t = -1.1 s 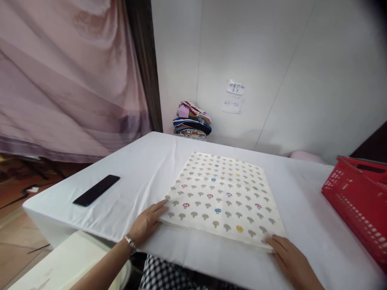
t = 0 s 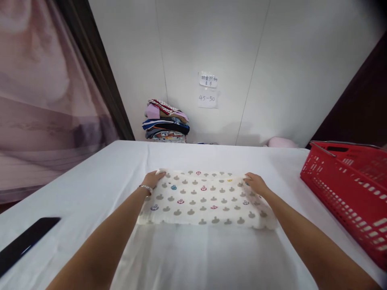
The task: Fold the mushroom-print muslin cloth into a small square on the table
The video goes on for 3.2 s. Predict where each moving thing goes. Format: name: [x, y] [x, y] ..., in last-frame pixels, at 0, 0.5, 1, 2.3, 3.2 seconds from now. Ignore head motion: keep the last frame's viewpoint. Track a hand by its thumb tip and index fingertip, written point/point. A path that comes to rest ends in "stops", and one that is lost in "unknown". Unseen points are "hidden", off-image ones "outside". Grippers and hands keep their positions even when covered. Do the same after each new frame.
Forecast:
mushroom-print muslin cloth: [206, 200] [205, 198] [205, 197] [208, 210] [208, 214]
right hand: [246, 179]/[244, 179] [239, 174]/[239, 176] [240, 172]/[239, 173] [267, 207]/[266, 204] [242, 195]/[244, 185]

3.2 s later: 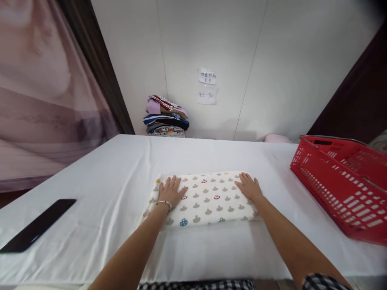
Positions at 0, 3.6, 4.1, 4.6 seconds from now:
mushroom-print muslin cloth: [207, 198] [197, 195] [211, 193] [197, 187]
right hand: [237, 182]/[239, 174] [238, 188]/[238, 177] [249, 199]/[252, 190] [231, 210]/[236, 196]

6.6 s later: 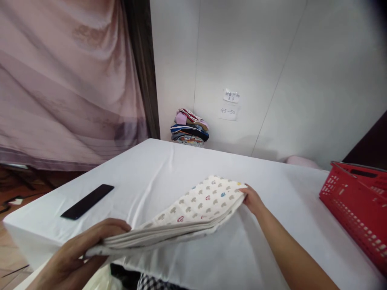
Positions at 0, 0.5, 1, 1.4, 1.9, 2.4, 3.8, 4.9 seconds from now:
mushroom-print muslin cloth: [193, 211] [223, 219] [233, 163] [220, 193] [221, 196] stops
left hand: [107, 249]/[126, 234] [170, 190]/[174, 186] [175, 156]/[176, 152] [166, 197]/[173, 194] [176, 210]/[184, 201] [214, 212]/[215, 211] [222, 211]/[225, 215] [223, 210]/[222, 213]

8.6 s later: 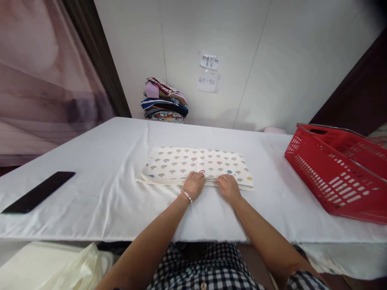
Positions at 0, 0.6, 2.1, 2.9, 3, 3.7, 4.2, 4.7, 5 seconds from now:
right hand: [219, 181]/[216, 182] [219, 181]/[215, 180] [215, 183]/[213, 182] [216, 182]/[212, 181] [215, 183]/[211, 181] [218, 187]/[212, 182] [216, 183]/[212, 179] [217, 182]/[212, 179] [228, 183]/[223, 180]

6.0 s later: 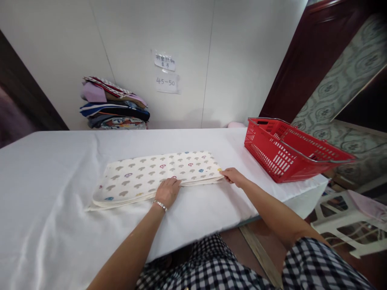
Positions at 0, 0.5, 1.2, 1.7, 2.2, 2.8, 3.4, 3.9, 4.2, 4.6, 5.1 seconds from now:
mushroom-print muslin cloth: [161, 175] [160, 175] [160, 176] [159, 176] [160, 176] [161, 175] [161, 175] [164, 175] [169, 175] [175, 175] [176, 176]
left hand: [179, 186]/[181, 182] [179, 186]/[182, 183] [179, 186]/[182, 184] [179, 186]/[182, 184] [179, 187]/[181, 183] [179, 187]/[181, 183] [180, 188]/[182, 185] [179, 188]/[182, 187] [180, 189]/[181, 189] [170, 194]/[172, 191] [91, 216]/[91, 208]
right hand: [220, 173]/[225, 177] [218, 178]/[224, 182] [220, 180]/[223, 182] [220, 178]/[223, 179] [223, 177]/[223, 176] [219, 169]/[221, 169] [220, 178]/[222, 180] [221, 179]/[222, 177] [204, 185]/[198, 177] [192, 199]/[186, 187] [191, 200]/[186, 188]

